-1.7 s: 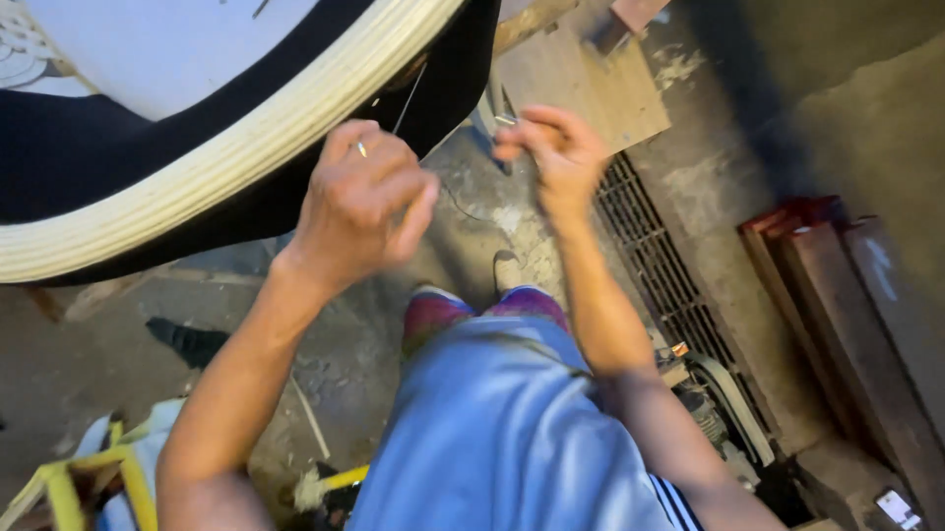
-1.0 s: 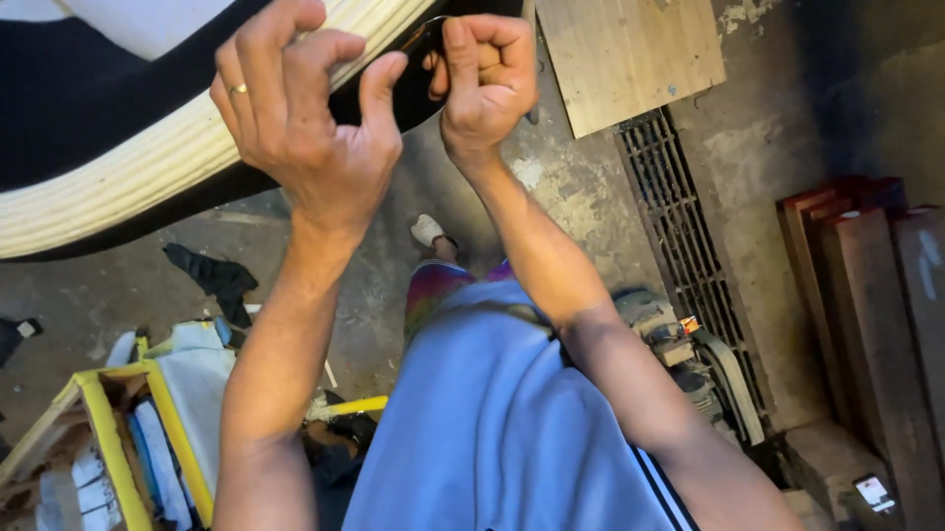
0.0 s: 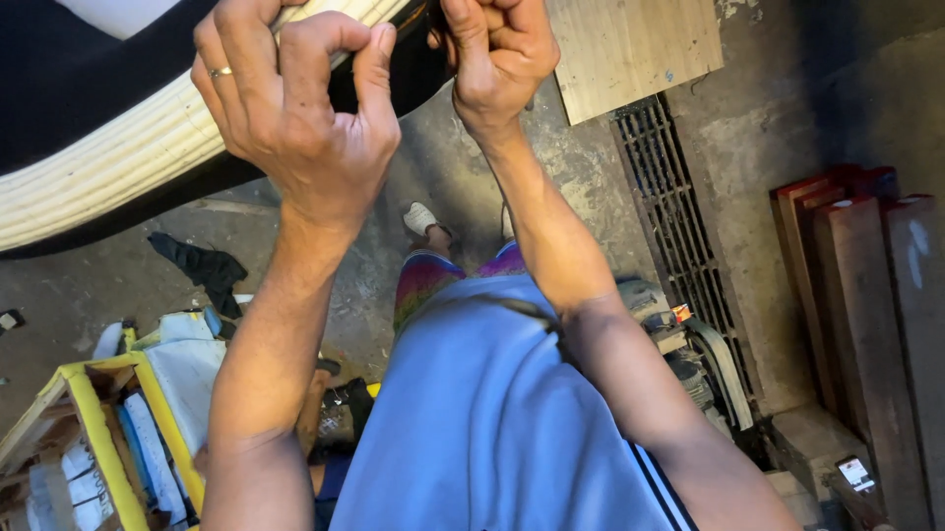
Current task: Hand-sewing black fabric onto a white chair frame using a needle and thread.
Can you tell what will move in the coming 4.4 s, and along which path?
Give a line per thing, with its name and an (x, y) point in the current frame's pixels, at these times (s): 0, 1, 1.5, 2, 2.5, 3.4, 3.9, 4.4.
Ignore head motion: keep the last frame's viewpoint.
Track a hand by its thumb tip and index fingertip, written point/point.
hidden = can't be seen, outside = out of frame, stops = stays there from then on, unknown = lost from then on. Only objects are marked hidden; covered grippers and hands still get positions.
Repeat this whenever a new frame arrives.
curved needle with black thread: (433, 0) (430, 0) outside outside (425, 21) (742, 381) hidden hidden
left hand: (380, 18)/(353, 37) (382, 26)/(356, 40) (376, 18)/(352, 40) (308, 128)/(288, 109) (185, 313)/(198, 285) (447, 257)/(464, 207) (528, 390)/(521, 390) (459, 255)/(469, 232)
right hand: outside/(462, 1) (447, 3)/(454, 10) outside/(454, 17) (475, 34)/(479, 6) outside (735, 380)/(783, 366) (782, 287)/(785, 270) outside

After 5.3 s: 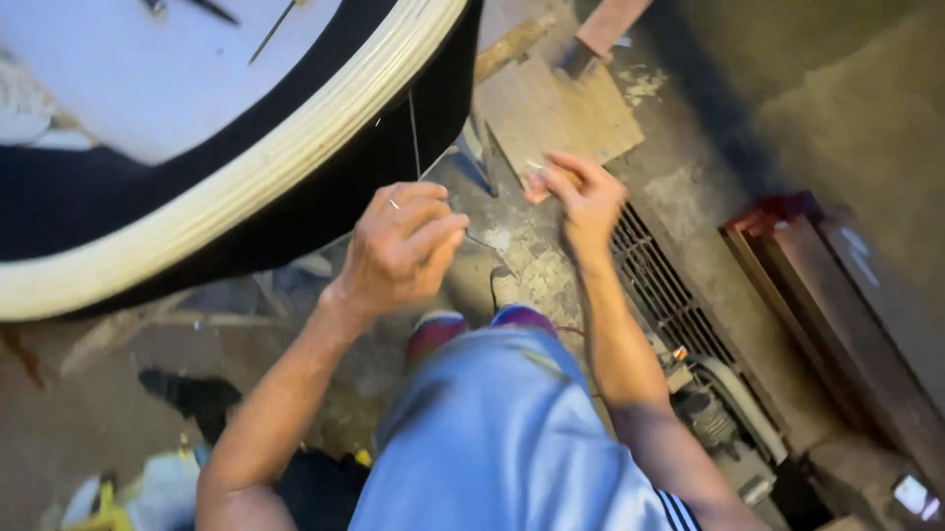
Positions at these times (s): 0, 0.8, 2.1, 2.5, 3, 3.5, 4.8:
curved needle with black thread: (534, 165) (429, 88) (423, 87) (420, 89) (432, 87) (406, 117) hidden
left hand: (458, 224)/(461, 223) (309, 163)/(328, 167) (461, 222)/(470, 228) (465, 222)/(474, 227) (474, 222)/(483, 224) (514, 278)/(524, 264) (414, 267)/(423, 269)
right hand: (536, 172)/(547, 156) (441, 86)/(446, 91) (432, 83)/(440, 84) (427, 86)/(437, 88) (431, 99)/(432, 82) (436, 108)/(449, 68) (472, 266)/(456, 263)

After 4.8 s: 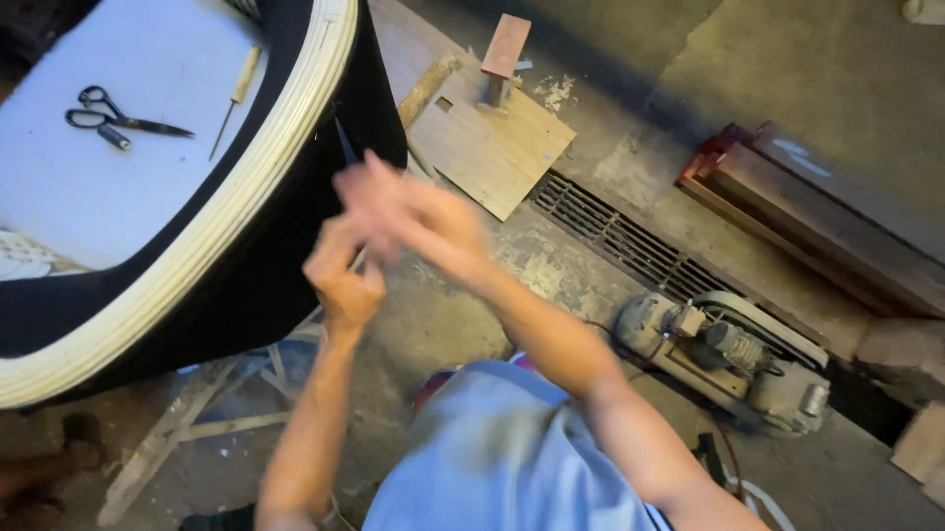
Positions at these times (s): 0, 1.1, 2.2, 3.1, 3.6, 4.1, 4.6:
awl with wooden handle: (236, 97) (236, 97) (236, 97) (236, 97) (268, 81) outside outside
left hand: (383, 235)/(391, 235) (399, 180)/(395, 131) (270, 207)/(267, 204) (189, 263)/(178, 268) (171, 262)/(171, 265) (297, 177)/(249, 179) (325, 160)/(249, 161)
right hand: (424, 206)/(411, 209) outside (375, 81)/(384, 81) (253, 59)/(234, 43) (276, 81)/(277, 84) (334, 21)/(320, 22) (334, 18)/outside

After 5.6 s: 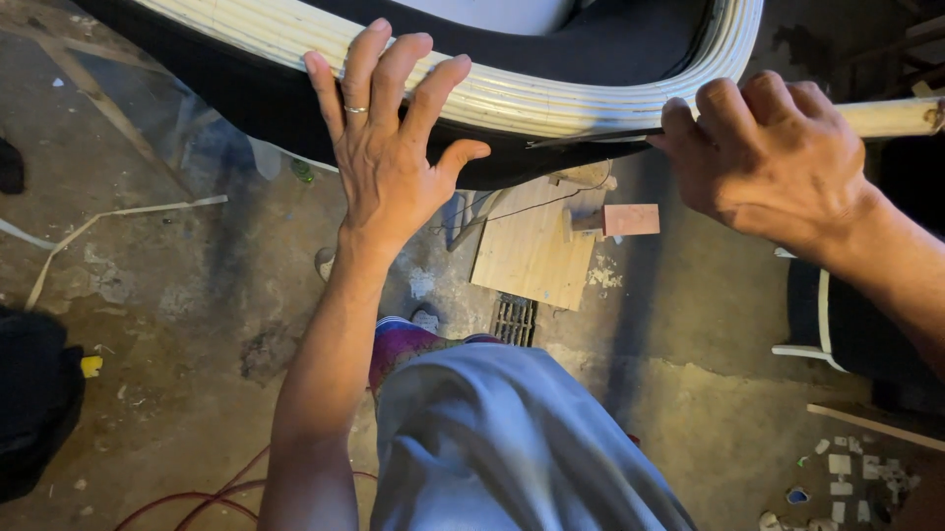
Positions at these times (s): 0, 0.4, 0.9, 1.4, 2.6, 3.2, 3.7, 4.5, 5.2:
awl with wooden handle: (746, 128) (748, 131) (753, 131) (766, 58) hidden outside stops
left hand: (490, 142)/(464, 68) (495, 148)/(466, 69) (495, 145)/(464, 67) (499, 146)/(467, 70) (474, 186)/(485, 167) (461, 138)/(456, 138) (475, 143)/(455, 134) (467, 135)/(442, 133) (498, 148)/(463, 136)
right hand: (674, 115)/(690, 111) (678, 117)/(704, 114) (670, 117)/(698, 112) (695, 88)/(708, 85) unknown

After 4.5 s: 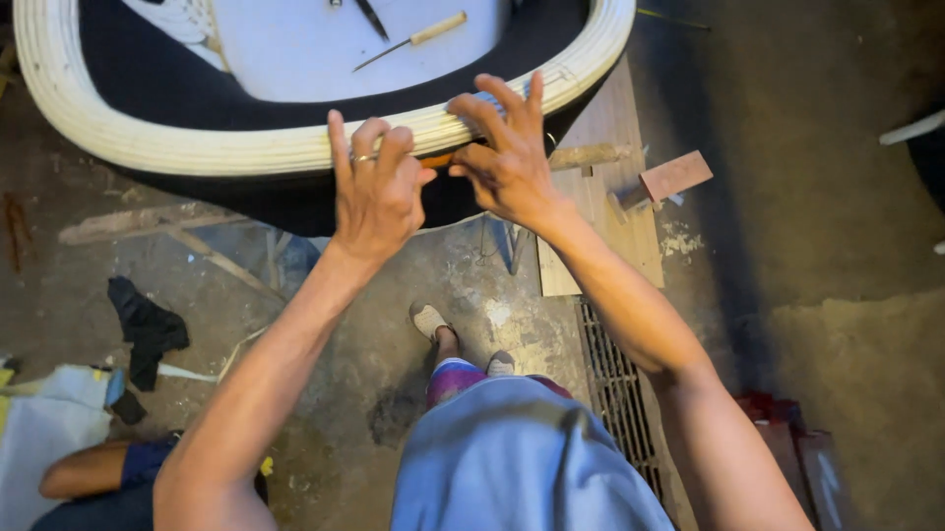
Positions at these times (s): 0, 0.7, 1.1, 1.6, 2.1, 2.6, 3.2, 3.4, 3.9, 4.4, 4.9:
curved needle with black thread: (552, 140) (550, 139) (550, 140) (560, 148) hidden hidden (569, 143) (544, 140) (532, 152) (498, 142) (501, 142)
left hand: (432, 166)/(411, 172) (456, 164)/(424, 167) (460, 158)/(438, 165) (460, 150)/(431, 158) (460, 150)/(432, 156) (455, 151)/(426, 161) (473, 150)/(440, 159) stops
right hand: (445, 166)/(466, 164) (542, 154)/(566, 137) (538, 143)/(537, 147) (609, 130)/(629, 109) (516, 139)/(565, 112) (514, 126)/(570, 99) (503, 188)/(550, 163) (537, 147)/(553, 139) (545, 167)/(541, 168) (499, 149)/(498, 157) (498, 150)/(498, 157)

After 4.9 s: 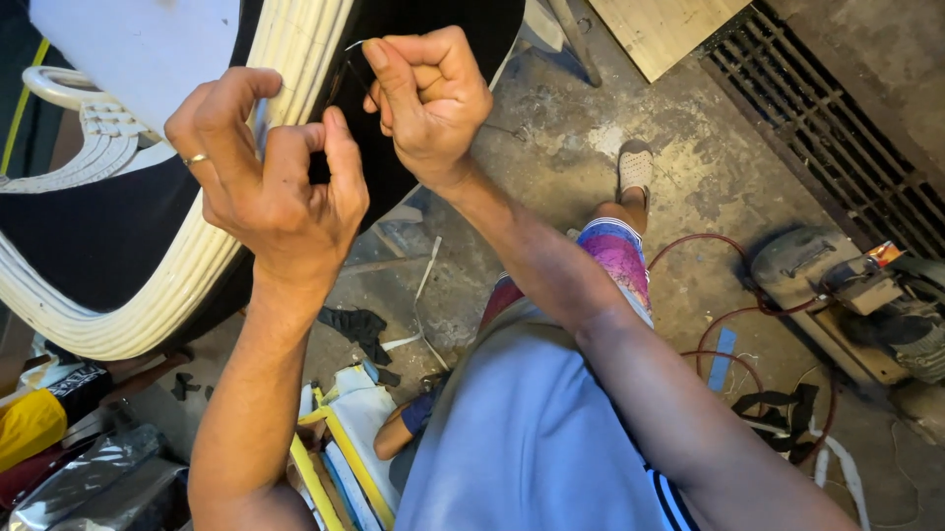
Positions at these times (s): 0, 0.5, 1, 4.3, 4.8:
left hand: (318, 109)/(309, 155) (320, 110)/(311, 155) (323, 111)/(308, 157) (326, 95)/(309, 144) (337, 91)/(321, 119)

